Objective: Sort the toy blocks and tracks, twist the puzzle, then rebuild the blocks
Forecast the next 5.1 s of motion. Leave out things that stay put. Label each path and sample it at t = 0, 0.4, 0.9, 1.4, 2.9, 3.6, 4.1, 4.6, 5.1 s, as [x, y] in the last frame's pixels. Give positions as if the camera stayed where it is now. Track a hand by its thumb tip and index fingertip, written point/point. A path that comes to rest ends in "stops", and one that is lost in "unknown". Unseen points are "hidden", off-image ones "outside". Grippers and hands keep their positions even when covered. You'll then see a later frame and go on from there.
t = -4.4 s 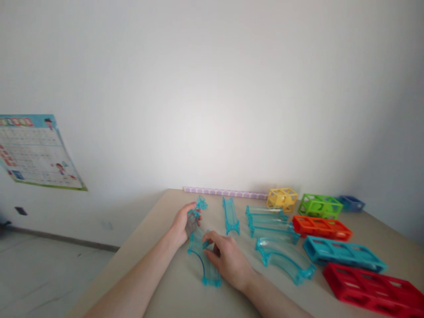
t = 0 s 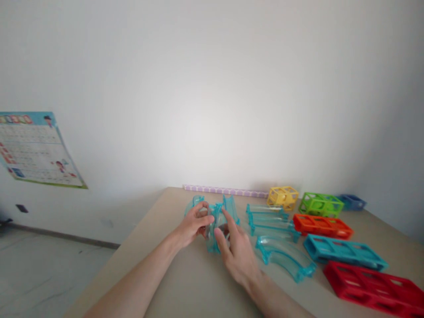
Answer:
curved clear blue track: [220, 228] [218, 230] [215, 230] [216, 231] [210, 213] [212, 216] [213, 216] stops
curved clear blue track: [211, 229] [210, 230] [208, 230] [210, 231] [208, 213] [210, 213] [211, 213] stops
left hand: [214, 217]/[214, 209] [213, 213]/[215, 213] [213, 212]/[213, 216] [210, 210]/[211, 216] [214, 225]/[208, 213] [211, 228]/[214, 215] [213, 229]/[218, 213] [202, 227]/[213, 205] [191, 205]/[194, 196]
right hand: [219, 230]/[221, 209] [216, 234]/[218, 213] [217, 233]/[217, 215] [222, 229]/[214, 224] [213, 239]/[206, 229] [234, 230]/[223, 218] [234, 226]/[227, 215] [228, 225]/[227, 213] [228, 226]/[222, 218]

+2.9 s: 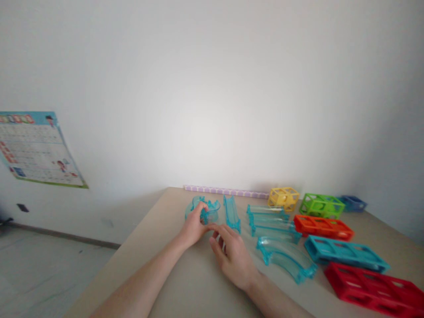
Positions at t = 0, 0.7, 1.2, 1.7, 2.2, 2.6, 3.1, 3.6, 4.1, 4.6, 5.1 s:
curved clear blue track: [191, 208] [191, 208] [191, 208] [191, 208] [193, 204] [195, 204] [210, 200] [214, 225] [213, 206] [218, 209] [192, 209]
curved clear blue track: [194, 207] [194, 207] [194, 207] [194, 207] [197, 204] [198, 204] [214, 203] [223, 224] [229, 222] [231, 227] [216, 242]
left hand: [215, 225]/[208, 213] [212, 228]/[215, 216] [213, 229]/[219, 214] [203, 227]/[214, 206] [192, 205]/[195, 197] [194, 212]/[194, 205] [203, 205]/[209, 203] [212, 226]/[211, 230] [206, 207]/[208, 209] [210, 213]/[212, 214] [208, 212]/[204, 205]
right hand: [214, 239]/[207, 229] [234, 230]/[224, 218] [235, 227]/[228, 215] [229, 225]/[228, 213] [229, 227]/[223, 218] [228, 229]/[220, 221] [222, 229]/[229, 207] [217, 232]/[221, 226] [224, 226]/[230, 237] [227, 228]/[227, 234] [222, 227]/[219, 239]

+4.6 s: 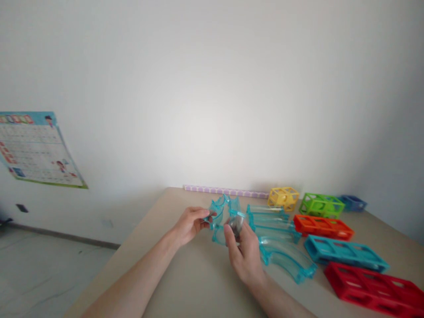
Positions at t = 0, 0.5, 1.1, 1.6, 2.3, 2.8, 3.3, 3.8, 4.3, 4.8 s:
curved clear blue track: [218, 209] [191, 209] [193, 219] [197, 223] [205, 240] [211, 206] [215, 214] [206, 227] stops
curved clear blue track: [231, 227] [215, 242] [216, 248] [213, 250] [214, 246] [215, 210] [220, 216] [214, 228] stops
left hand: [210, 213]/[212, 214] [208, 212]/[204, 205] [212, 222]/[208, 217] [214, 226]/[211, 221] [216, 233]/[218, 224] [214, 215]/[216, 216] [217, 221]/[218, 217] [211, 219]/[210, 201] stops
right hand: [227, 228]/[227, 234] [222, 227]/[219, 239] [221, 225]/[214, 240] [219, 227]/[210, 238] [221, 223]/[212, 232] [220, 227]/[222, 215] [220, 226]/[220, 226] [216, 232]/[218, 243] [217, 232]/[220, 245] [218, 232]/[222, 244]

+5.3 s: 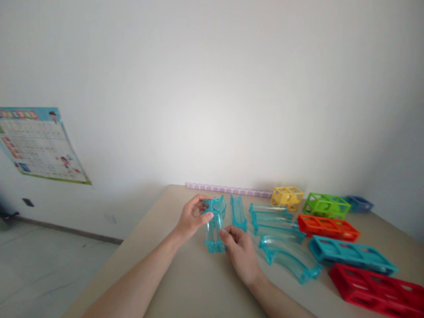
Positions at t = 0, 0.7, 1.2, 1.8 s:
curved clear blue track: [211, 228] [205, 211] [208, 212] [186, 194]
curved clear blue track: [218, 229] [208, 214] [211, 214] [188, 196]
left hand: [213, 214]/[211, 202] [198, 196]/[199, 196] [206, 199]/[203, 195] [189, 196]/[183, 196]
right hand: [221, 229]/[225, 243] [216, 231]/[215, 233] [219, 231]/[218, 233] [212, 239]/[209, 241]

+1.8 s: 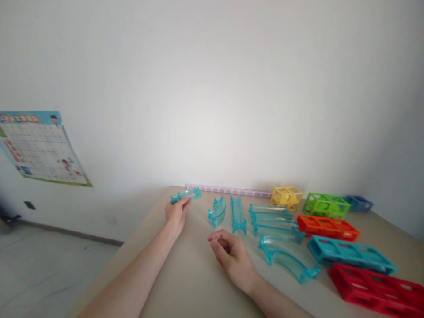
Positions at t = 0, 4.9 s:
curved clear blue track: [185, 195] [202, 208]
curved clear blue track: [188, 197] [206, 208]
purple and white snake puzzle: [229, 191] [220, 178]
left hand: [188, 198]/[183, 197] [176, 190]/[178, 190]
right hand: [211, 240]/[209, 242] outside

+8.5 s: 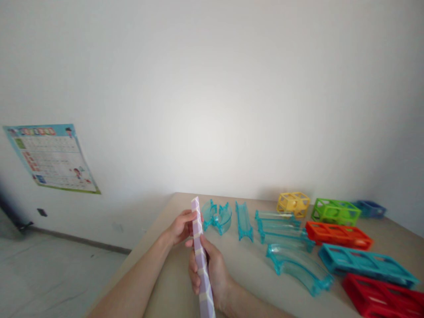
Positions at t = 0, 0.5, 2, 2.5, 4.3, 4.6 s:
purple and white snake puzzle: [201, 262] [213, 263] [227, 279] [228, 286] [238, 285] [232, 280]
left hand: [198, 212]/[201, 221] [197, 215]/[204, 228] [212, 230]/[207, 248] [216, 240]/[203, 252] [212, 243]/[214, 248] [210, 240]/[214, 241]
right hand: [202, 234]/[187, 241] [209, 230]/[195, 244] [215, 244]/[203, 260] unknown

